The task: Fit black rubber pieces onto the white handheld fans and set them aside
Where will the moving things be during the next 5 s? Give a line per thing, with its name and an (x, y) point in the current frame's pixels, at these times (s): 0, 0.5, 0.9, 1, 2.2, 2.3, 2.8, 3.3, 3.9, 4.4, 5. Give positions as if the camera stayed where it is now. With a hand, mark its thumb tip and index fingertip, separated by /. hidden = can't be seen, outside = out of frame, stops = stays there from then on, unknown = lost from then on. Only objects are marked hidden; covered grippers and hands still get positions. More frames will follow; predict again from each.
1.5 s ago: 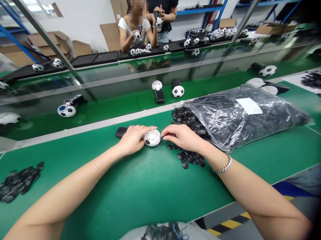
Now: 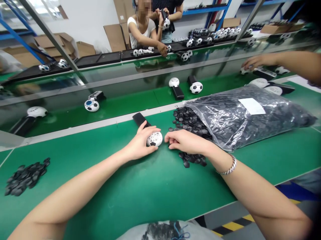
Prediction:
soccer-ball handheld fan with black handle: (152, 137) (152, 136) (153, 135) (154, 135) (151, 134) (150, 134) (149, 134) (147, 133) (142, 127) (122, 99) (122, 99)
soccer-ball handheld fan with black handle: (93, 103) (93, 103) (93, 103) (93, 103) (93, 103) (93, 103) (93, 103) (93, 103) (93, 103) (93, 103) (151, 140)
left hand: (155, 148)/(160, 131) (156, 150)/(161, 132) (160, 147)/(162, 133) (160, 147)/(162, 133) (151, 145)/(156, 130) (151, 145)/(156, 131) (155, 143)/(156, 131) (155, 142)/(156, 132) (150, 138)/(152, 129) (142, 100)/(135, 88) (153, 142)/(151, 119)
right hand: (170, 146)/(167, 145) (161, 142)/(158, 145) (159, 143)/(161, 137) (158, 144)/(160, 135) (160, 138)/(156, 138) (159, 139)/(156, 139) (157, 137)/(156, 138) (156, 139)/(156, 138) (157, 136)/(159, 131) (177, 131)/(178, 133) (177, 139)/(172, 139)

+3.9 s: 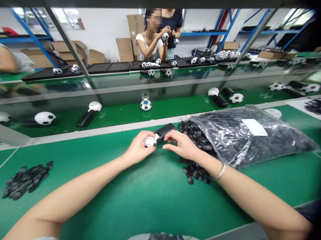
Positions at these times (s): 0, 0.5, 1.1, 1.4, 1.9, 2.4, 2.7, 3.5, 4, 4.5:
soccer-ball handheld fan with black handle: (154, 139) (136, 110) stops
soccer-ball handheld fan with black handle: (146, 103) (146, 103) (165, 158) (163, 146) (158, 148) (161, 146) (160, 145) (160, 143) (160, 144) (161, 147)
left hand: (156, 148)/(158, 140) (149, 109)/(143, 97) (160, 153)/(160, 130) (171, 149)/(162, 129) (161, 151)/(152, 133) (161, 149)/(160, 130) (160, 150)/(160, 130) (165, 151)/(161, 133) (153, 147)/(163, 134) (157, 155)/(165, 137)
right hand: (163, 146)/(165, 142) (182, 143)/(182, 145) (183, 152)/(178, 152) (187, 158)/(182, 156) (178, 148)/(172, 147) (169, 149)/(164, 148) (167, 150)/(164, 150) (163, 149)/(161, 137) (177, 149)/(178, 148) (173, 150)/(171, 150)

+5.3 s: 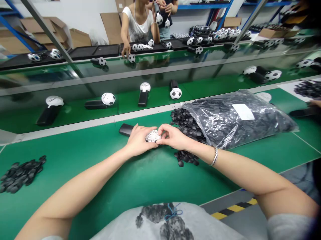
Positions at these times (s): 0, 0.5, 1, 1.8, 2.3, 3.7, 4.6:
right hand: (157, 143)/(159, 136) (159, 145)/(156, 144) (159, 143)/(156, 143) (157, 144)/(160, 139) (168, 146)/(168, 144) (154, 143)/(152, 144) (154, 142)/(157, 140)

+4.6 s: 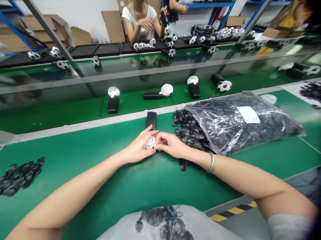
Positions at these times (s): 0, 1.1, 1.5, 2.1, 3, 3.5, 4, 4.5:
soccer-ball handheld fan with black handle: (151, 139) (146, 139) (148, 139) (148, 138) (175, 95) stops
soccer-ball handheld fan with black handle: (162, 92) (162, 92) (162, 92) (162, 92) (195, 86) (148, 138) (148, 144) (147, 145)
left hand: (154, 150)/(159, 134) (150, 148)/(151, 136) (150, 145)/(151, 137) (150, 144)/(150, 136) (177, 119)/(184, 97) (138, 149)/(138, 135) (148, 148)/(152, 129) (148, 150)/(150, 130)
right hand: (156, 144)/(158, 143) (152, 143)/(151, 138) (150, 144)/(151, 139) (150, 142)/(150, 138) (200, 93)/(198, 77) (168, 138)/(165, 128) (172, 139)/(171, 139) (165, 146)/(161, 145)

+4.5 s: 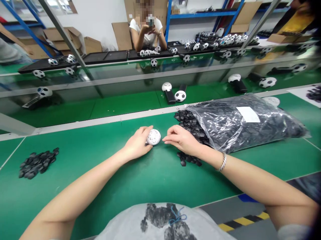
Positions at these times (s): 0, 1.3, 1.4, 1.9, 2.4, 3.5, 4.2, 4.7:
left hand: (151, 145)/(153, 127) (155, 144)/(154, 128) (154, 144)/(155, 128) (143, 139)/(158, 128) (158, 147)/(156, 128) (151, 147)/(157, 132) (151, 147)/(159, 136) (151, 148)/(160, 137)
right hand: (167, 141)/(163, 141) (156, 141)/(161, 138) (160, 137)/(163, 136) (175, 131)/(173, 130) (160, 143)/(159, 142) (173, 140)/(172, 140) (169, 141)/(165, 140) (160, 142)/(157, 143)

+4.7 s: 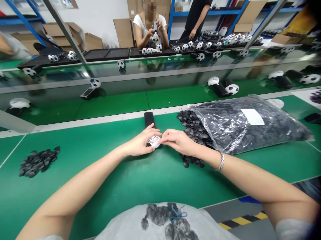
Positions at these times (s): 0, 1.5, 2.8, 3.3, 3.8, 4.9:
soccer-ball handheld fan with black handle: (153, 138) (151, 132) (146, 130) (146, 128) (146, 127) (170, 94)
soccer-ball handheld fan with black handle: (92, 87) (92, 87) (92, 87) (92, 87) (92, 87) (131, 81)
left hand: (153, 148)/(163, 137) (143, 143)/(149, 129) (152, 140)/(152, 130) (151, 140)/(153, 130) (150, 140)/(152, 130) (126, 101)/(124, 96)
right hand: (162, 143)/(159, 144) (167, 144)/(167, 145) (152, 137)/(153, 136) (150, 138)/(152, 132) (150, 136)/(152, 134) (185, 135)/(180, 138)

